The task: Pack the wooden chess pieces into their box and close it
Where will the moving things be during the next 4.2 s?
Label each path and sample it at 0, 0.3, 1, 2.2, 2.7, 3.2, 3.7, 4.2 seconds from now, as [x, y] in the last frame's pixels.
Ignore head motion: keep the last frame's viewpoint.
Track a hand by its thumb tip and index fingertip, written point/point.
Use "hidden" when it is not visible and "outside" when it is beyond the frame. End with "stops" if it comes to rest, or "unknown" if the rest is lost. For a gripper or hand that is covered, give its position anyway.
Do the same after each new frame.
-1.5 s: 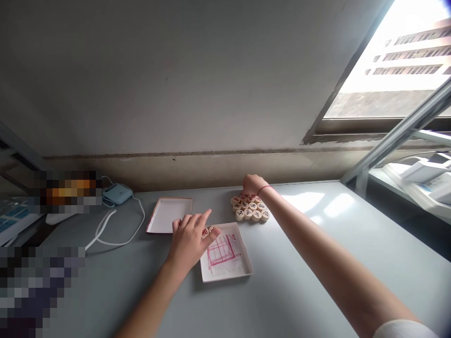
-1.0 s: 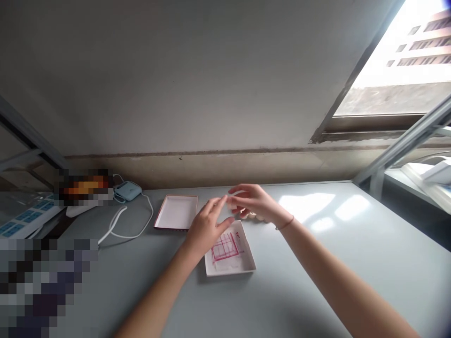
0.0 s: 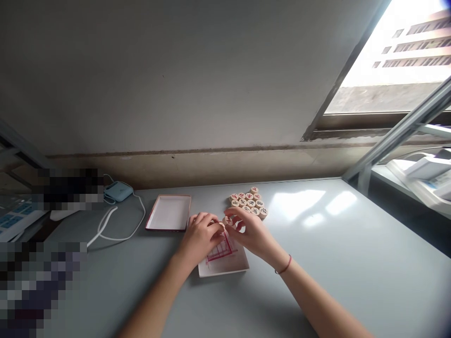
round wooden chess piece: [228, 221] [223, 224] stops
round wooden chess piece: [254, 191] [254, 191] [254, 191] [252, 184] [232, 220] [239, 212] [228, 224] [228, 221]
left hand: [220, 234]/[223, 234] [219, 231]/[221, 229] [205, 231]/[214, 225] [211, 224]/[211, 215] [223, 228]/[227, 221] [229, 232]/[233, 233] [215, 226]/[220, 219] [200, 235]/[204, 228]
right hand: [230, 227]/[225, 218] [229, 227]/[225, 224] [224, 230]/[223, 230] [250, 183]/[250, 181] [231, 215]/[233, 214] [241, 210]/[240, 212] [233, 228]/[229, 232] [230, 225]/[225, 223]

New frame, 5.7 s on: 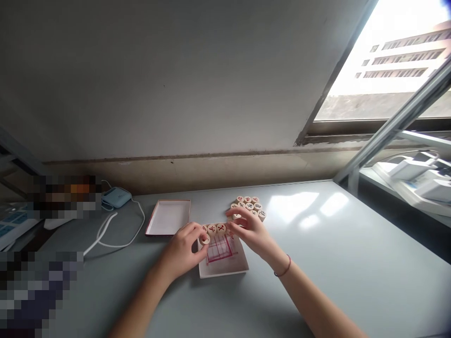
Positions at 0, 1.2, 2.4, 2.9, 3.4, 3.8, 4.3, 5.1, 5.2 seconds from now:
round wooden chess piece: [228, 225] [203, 239] hidden hidden hidden [204, 241] [204, 241] [204, 241] hidden
round wooden chess piece: hidden hidden [221, 208] [226, 224] [222, 229] [214, 239] stops
left hand: [201, 243]/[205, 244] [192, 239]/[200, 232] [207, 224]/[210, 211] [208, 242]/[218, 236] [212, 244]/[215, 248] [208, 244]/[214, 225] [207, 244]/[213, 227] [218, 246]/[212, 220] [218, 238]/[212, 214]
right hand: [227, 222]/[227, 219] [208, 244]/[207, 246] [220, 204]/[220, 198] [226, 219]/[224, 223] [229, 234]/[219, 227] [220, 245]/[214, 247] [218, 240]/[215, 236] [242, 195]/[243, 192] [239, 191]/[239, 189]

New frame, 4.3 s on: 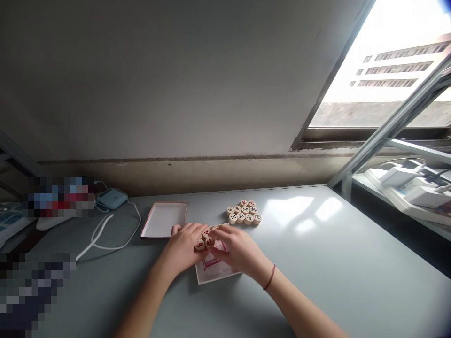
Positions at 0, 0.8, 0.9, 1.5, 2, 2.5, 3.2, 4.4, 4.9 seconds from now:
round wooden chess piece: hidden [242, 198] [239, 194] [226, 228] [233, 230] [220, 241] stops
round wooden chess piece: hidden hidden hidden hidden hidden [253, 204] [253, 204] [230, 232] [237, 220]
left hand: [203, 247]/[209, 230] [214, 249]/[209, 223] [214, 241]/[208, 217] [218, 243]/[224, 235] [222, 249]/[222, 250] [212, 245]/[219, 224] [214, 247]/[218, 221] [225, 240]/[228, 234] [228, 247]/[230, 244]
right hand: [214, 243]/[211, 239] [239, 199]/[240, 195] [236, 194]/[236, 192] [229, 228]/[227, 227] [232, 232]/[230, 228] [222, 248]/[221, 250] [229, 231]/[229, 230] [230, 234]/[227, 234] [236, 223]/[236, 219]

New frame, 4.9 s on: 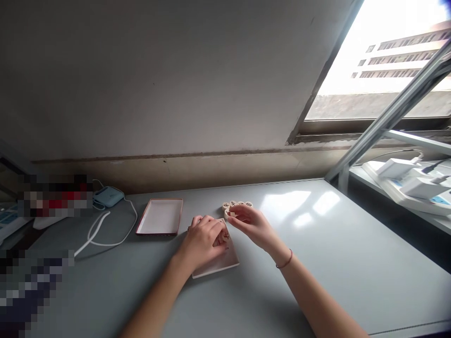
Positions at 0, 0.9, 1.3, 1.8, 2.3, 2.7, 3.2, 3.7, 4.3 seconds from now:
round wooden chess piece: [230, 215] [224, 233] stops
round wooden chess piece: hidden [226, 206] [226, 206] [215, 215] [201, 228] [211, 226] [208, 237] [204, 247] [197, 251]
left hand: [222, 242]/[224, 239] [219, 241]/[219, 221] [219, 242]/[219, 221] [198, 229]/[201, 217] [201, 234]/[205, 216] [194, 255]/[195, 257] [197, 260]/[199, 262] [192, 256]/[193, 260] [190, 266]/[183, 276]
right hand: [229, 218]/[229, 215] [231, 238]/[225, 238] [228, 239]/[224, 236] [224, 208]/[221, 204] [200, 226]/[199, 223] [209, 227]/[211, 225] [205, 243]/[205, 237] [211, 254]/[198, 252] [204, 257]/[199, 258]

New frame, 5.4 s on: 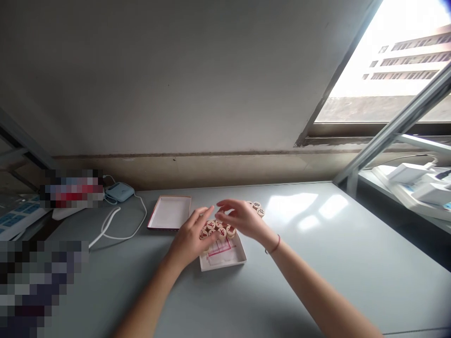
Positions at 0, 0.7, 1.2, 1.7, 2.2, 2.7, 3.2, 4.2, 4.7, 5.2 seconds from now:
round wooden chess piece: [219, 215] [229, 229] [216, 244] stops
round wooden chess piece: hidden hidden [249, 204] [249, 204] [246, 202] [246, 201] [230, 210] [233, 232] [226, 239] [224, 236]
left hand: [215, 230]/[215, 209] [213, 250]/[216, 255] [221, 259]/[223, 223] [216, 257]/[224, 224] [220, 251]/[224, 225] [224, 247]/[224, 223] [225, 237]/[224, 215] [223, 247]/[227, 245] [221, 253]/[226, 226] [222, 252]/[226, 225]
right hand: [217, 213]/[216, 207] [229, 234]/[225, 230] [219, 251]/[215, 251] [229, 235]/[224, 236] [245, 205]/[245, 202] [246, 205]/[245, 200] [229, 209]/[229, 209] [238, 239]/[232, 234] [234, 245]/[230, 248] [237, 226]/[240, 230]

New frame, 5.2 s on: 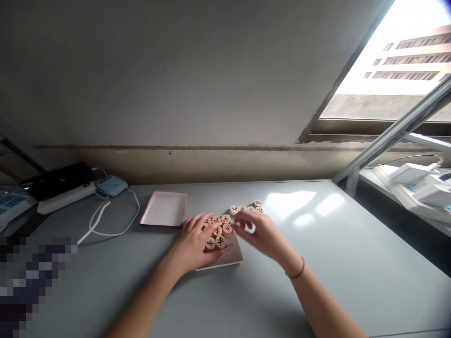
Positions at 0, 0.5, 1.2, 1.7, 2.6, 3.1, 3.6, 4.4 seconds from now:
open chess box with paper board inside: [217, 243] [217, 243] [217, 243] [217, 243] [215, 242] [213, 233] stops
round wooden chess piece: [257, 204] [256, 202] [234, 224] [242, 220] [231, 239] [227, 229] hidden hidden
round wooden chess piece: [234, 209] [234, 209] [234, 209] [234, 209] [234, 209] [232, 210] [212, 226] [215, 235]
left hand: [218, 251]/[223, 224] [216, 248]/[227, 233] [232, 239]/[238, 222] [235, 246]/[236, 244] [223, 266]/[221, 267] [219, 252]/[217, 255] [211, 234]/[214, 217] [200, 254]/[201, 253]
right hand: [234, 225]/[237, 229] [251, 202]/[257, 206] [232, 228]/[235, 229] [240, 223]/[241, 220] [237, 245]/[237, 247] [239, 215]/[228, 207] [210, 229]/[209, 223] [212, 239]/[211, 236]

